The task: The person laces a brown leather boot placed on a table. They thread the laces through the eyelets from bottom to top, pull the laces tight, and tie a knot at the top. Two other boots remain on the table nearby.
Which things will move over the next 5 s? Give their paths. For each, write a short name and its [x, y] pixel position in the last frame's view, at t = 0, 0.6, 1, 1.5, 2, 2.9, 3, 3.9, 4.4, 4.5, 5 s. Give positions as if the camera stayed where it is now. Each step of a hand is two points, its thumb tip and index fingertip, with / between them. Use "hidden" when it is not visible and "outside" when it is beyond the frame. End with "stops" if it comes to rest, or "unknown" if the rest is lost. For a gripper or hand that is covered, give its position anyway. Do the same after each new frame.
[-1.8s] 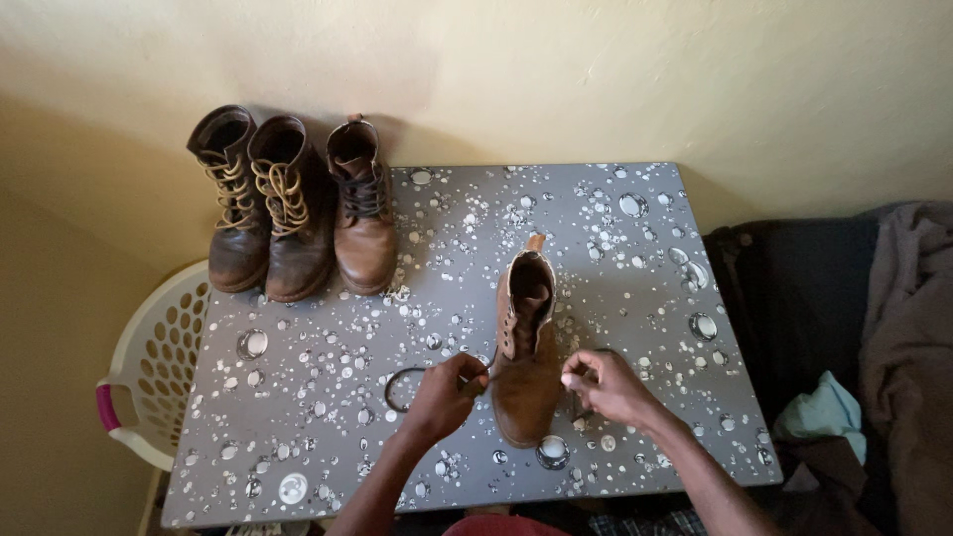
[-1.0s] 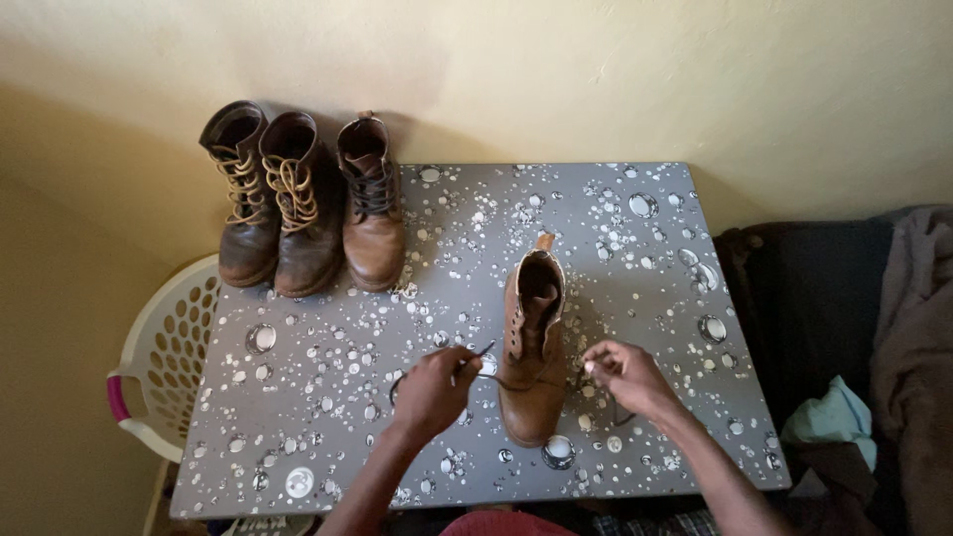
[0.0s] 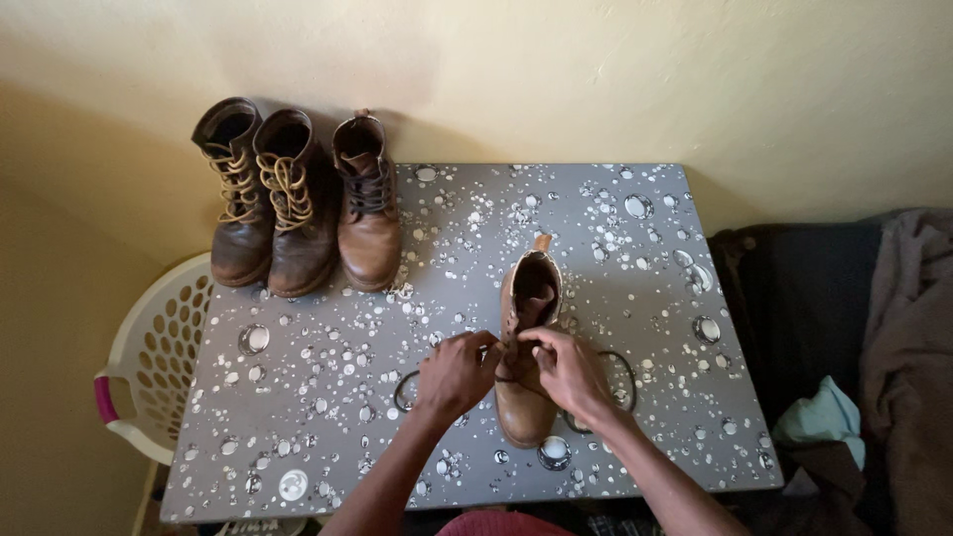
dark shoelace: [520, 381] [520, 383] [519, 380] [516, 382] [516, 383] [540, 388] [542, 388] [546, 323] [553, 318] [552, 319] [556, 396]
left hand: [499, 347]/[495, 346] [498, 347]/[497, 347] [497, 348]/[495, 347] [503, 345]/[498, 347] [519, 341]/[497, 335] [501, 325]/[503, 314] [500, 325]/[505, 308] [503, 328]/[504, 311] [503, 365]/[505, 350] [506, 365]/[503, 353] [512, 344]/[511, 341]
right hand: [541, 357]/[528, 342] [535, 353]/[515, 338] [518, 345]/[510, 333] [523, 344]/[518, 338] [517, 341]/[520, 342] [607, 276]/[586, 273] [652, 240]/[626, 236] [925, 104]/[915, 118] [713, 173]/[710, 161] [645, 212]/[638, 206] [549, 335]/[544, 311]

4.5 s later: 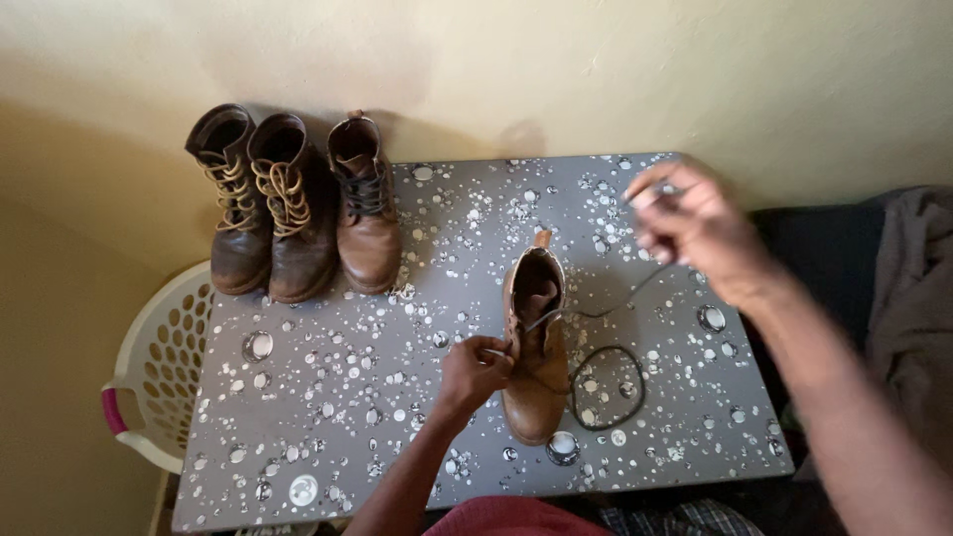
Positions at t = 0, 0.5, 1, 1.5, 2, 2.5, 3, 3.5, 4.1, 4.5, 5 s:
dark shoelace: [551, 316] [558, 392] [556, 391] [556, 393] [554, 393] [556, 388] [564, 384] [568, 373] [573, 362] [577, 353] [602, 371]
left hand: [506, 363]/[504, 352] [512, 343]/[511, 340] [521, 329]/[499, 319] [512, 330]/[502, 323] [507, 338]/[498, 330] [506, 338]/[499, 329] [514, 376]/[501, 348] [510, 380]/[489, 348] [527, 405]/[528, 392] [536, 365]/[552, 365] [554, 398]/[561, 395]
right hand: [639, 206]/[633, 200] [548, 332]/[543, 308] [538, 342]/[546, 330] [549, 327]/[551, 312] [575, 303]/[577, 301] [578, 295]/[584, 300] [575, 308]/[568, 297] [684, 153]/[683, 145] [637, 352]/[631, 329] [577, 380]/[561, 426] [769, 275]/[760, 283]

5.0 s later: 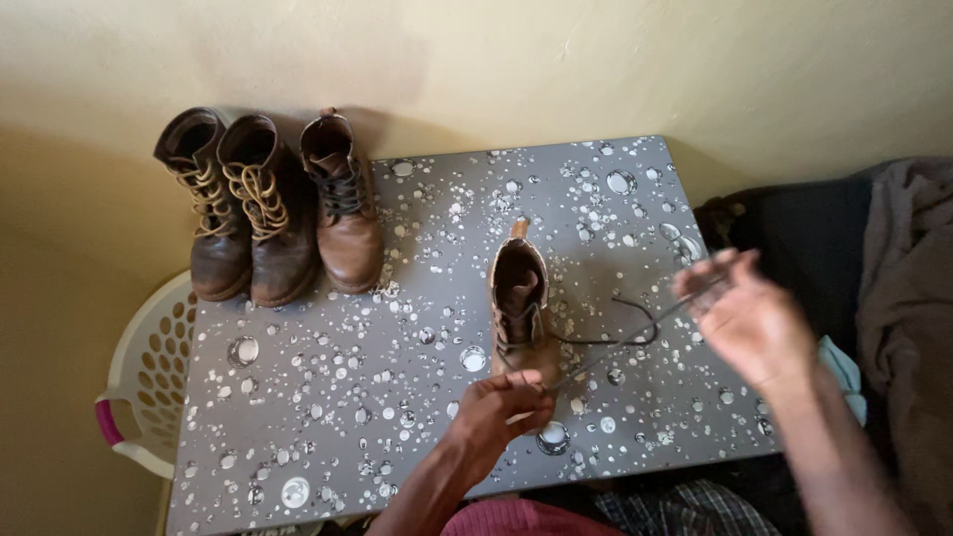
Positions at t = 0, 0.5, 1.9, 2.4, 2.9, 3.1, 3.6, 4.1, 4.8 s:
dark shoelace: [581, 360] [585, 364] [583, 356] [534, 363] [504, 347] [500, 346] [465, 342] [467, 339] [534, 365]
left hand: [535, 390]/[542, 386] [526, 381]/[533, 358] [540, 331]/[547, 319] [314, 273]/[336, 273] [345, 363]/[326, 354] [434, 364]/[437, 357] [528, 341]/[529, 325] [534, 339]/[530, 329] [505, 318]/[519, 311]
right hand: [743, 254]/[734, 262] [774, 213]/[749, 201] [599, 399]/[590, 412] [596, 362]/[595, 372] [569, 342]/[561, 340] [564, 342]/[566, 340] [563, 340]/[563, 330] [557, 337]/[557, 320] [546, 335]/[553, 325]

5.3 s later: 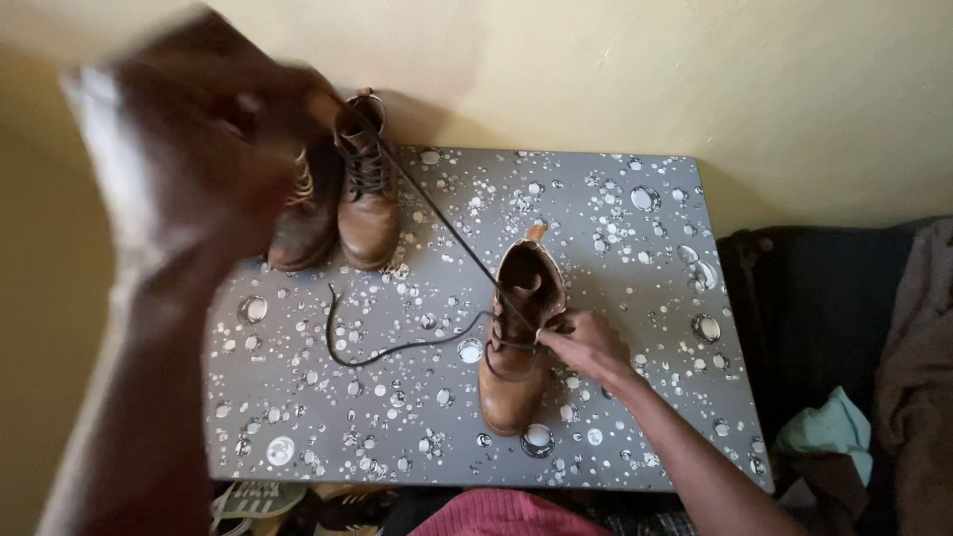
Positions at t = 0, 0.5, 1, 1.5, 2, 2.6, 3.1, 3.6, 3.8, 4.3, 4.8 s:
dark shoelace: [509, 325] [500, 319] [498, 326] [492, 328] [452, 342] [485, 334] [502, 335] [510, 338] [510, 338] [511, 335] [502, 337]
left hand: [285, 95]/[314, 101] [39, 54]/[53, 53] [55, 93]/[47, 118] [113, 101]/[106, 119] [321, 258]/[327, 260] [245, 233]/[255, 235] [181, 180]/[188, 184] [292, 250]/[297, 246] [379, 291]/[389, 286] [477, 324]/[479, 323] [480, 324]/[481, 325]
right hand: [540, 338]/[554, 343] [538, 338]/[552, 347] [534, 342]/[551, 345] [526, 337]/[543, 338] [489, 320]/[493, 308] [554, 265]/[560, 285] [713, 291]/[704, 325] [646, 375]/[635, 369] [623, 367]/[632, 336] [548, 346]/[540, 334] [522, 332]/[511, 322]

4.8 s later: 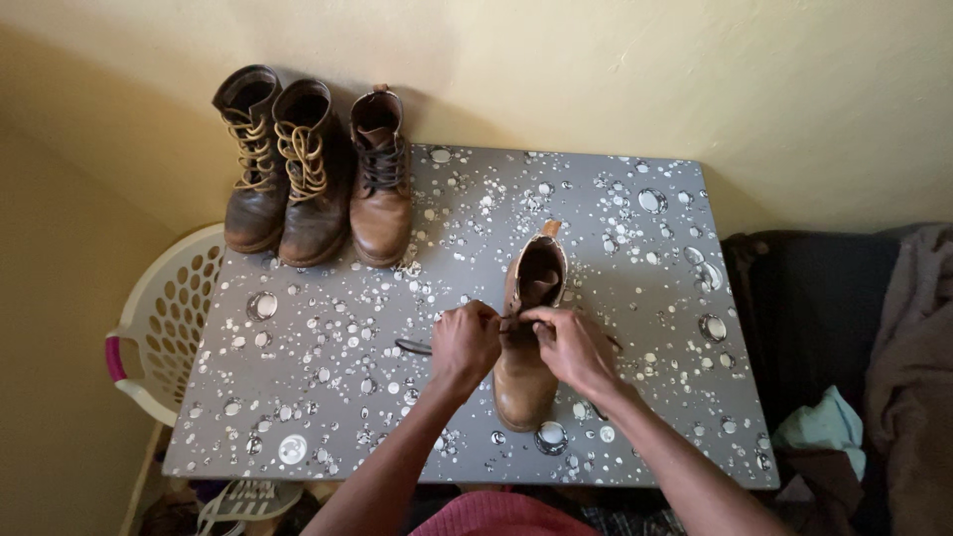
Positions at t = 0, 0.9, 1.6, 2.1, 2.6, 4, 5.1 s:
dark shoelace: [515, 331] [514, 337] [536, 333] [543, 324] [541, 324] [555, 323] [591, 324]
left hand: [493, 318]/[493, 319] [515, 312]/[499, 300] [506, 298]/[501, 293] [508, 296]/[502, 292] [510, 298]/[506, 294] [520, 306]/[509, 309] [523, 334]/[533, 331]
right hand: [535, 326]/[524, 316] [532, 316]/[528, 308] [652, 253]/[644, 239] [887, 127]/[905, 136] [878, 138]/[900, 120] [564, 370]/[568, 370] outside

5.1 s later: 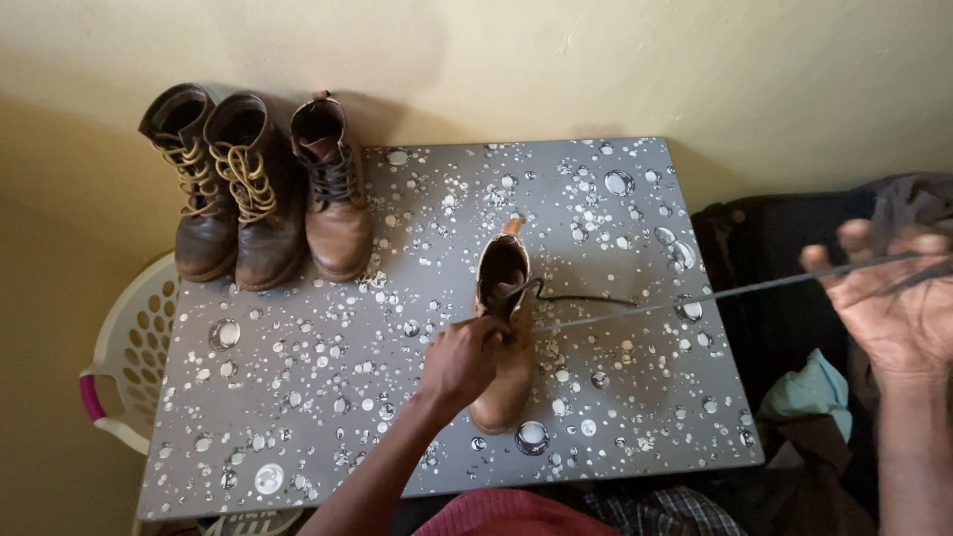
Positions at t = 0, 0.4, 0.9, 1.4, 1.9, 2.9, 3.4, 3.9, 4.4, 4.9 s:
dark shoelace: [558, 320] [546, 330] [537, 314] [537, 312] [539, 309] [538, 302] [539, 299] [492, 298] [481, 307] [471, 342]
left hand: [492, 337]/[503, 333] [494, 334]/[497, 337] [493, 333]/[497, 334] [508, 334]/[503, 329] [502, 328]/[498, 328] [509, 335]/[501, 313] [512, 325]/[496, 322] [242, 90]/[247, 117] [146, 50]/[177, 79] [183, 238]/[218, 259]
right hand: outside/[945, 267] [724, 294]/[712, 267] [539, 337]/[538, 329] [532, 333]/[531, 327] [514, 324]/[519, 325] [526, 321]/[538, 317] [523, 313]/[545, 322] [528, 317]/[541, 322] [508, 316]/[535, 284] [604, 257]/[588, 259]

